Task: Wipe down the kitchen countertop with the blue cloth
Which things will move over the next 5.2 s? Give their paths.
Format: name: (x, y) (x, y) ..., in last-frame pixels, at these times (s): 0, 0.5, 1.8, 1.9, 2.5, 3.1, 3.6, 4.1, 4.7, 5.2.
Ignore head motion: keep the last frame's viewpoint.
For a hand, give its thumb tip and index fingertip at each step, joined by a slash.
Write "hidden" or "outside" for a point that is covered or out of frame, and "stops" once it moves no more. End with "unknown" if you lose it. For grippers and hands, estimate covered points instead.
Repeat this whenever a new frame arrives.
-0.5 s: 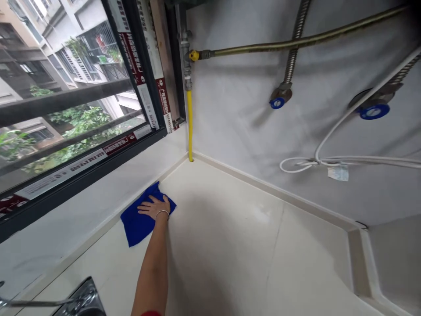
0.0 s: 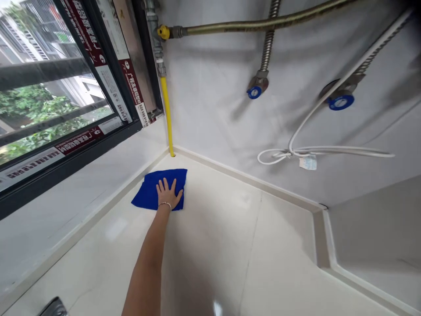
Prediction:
blue cloth: (160, 189) (206, 223) (154, 245) (158, 237) (225, 202) (281, 254) outside (176, 267) (222, 210) (273, 210)
left hand: (182, 190)/(174, 179) (226, 241)/(224, 219) (180, 243)/(170, 226) (185, 232)/(173, 218) (249, 208)/(238, 193) (311, 288)/(314, 264) outside (192, 278)/(190, 254) (246, 212)/(233, 199) (299, 224)/(296, 209)

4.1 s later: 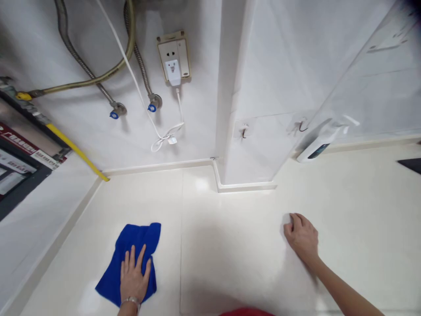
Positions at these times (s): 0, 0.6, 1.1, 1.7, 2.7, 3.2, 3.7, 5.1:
blue cloth: (131, 262) (157, 201) (190, 181) (198, 198) (213, 233) (211, 225) (210, 218) (158, 210)
left hand: (146, 261)/(142, 247) (174, 193)/(164, 189) (206, 181)/(202, 172) (216, 203)/(214, 192) (217, 252)/(226, 240) unknown

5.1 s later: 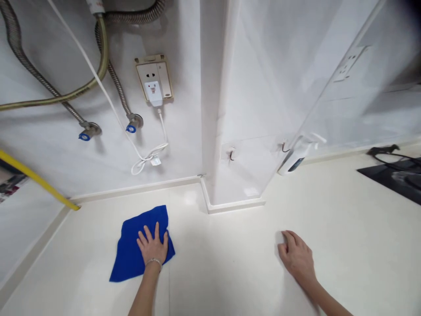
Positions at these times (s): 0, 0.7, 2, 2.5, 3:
blue cloth: (141, 243) (180, 200) (189, 310) outside outside
left hand: (165, 234)/(156, 224) (198, 197)/(193, 189) outside/(205, 309) outside outside

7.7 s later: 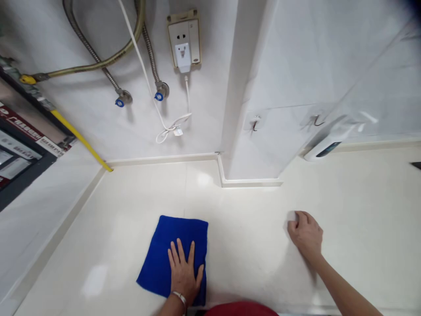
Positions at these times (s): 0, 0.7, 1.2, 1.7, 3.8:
blue cloth: (175, 257) (204, 217) (190, 199) (198, 180) (96, 241)
left hand: (199, 264)/(193, 243) (220, 226)/(218, 210) (207, 196)/(201, 186) (215, 179)/(210, 171) (115, 224)/(106, 222)

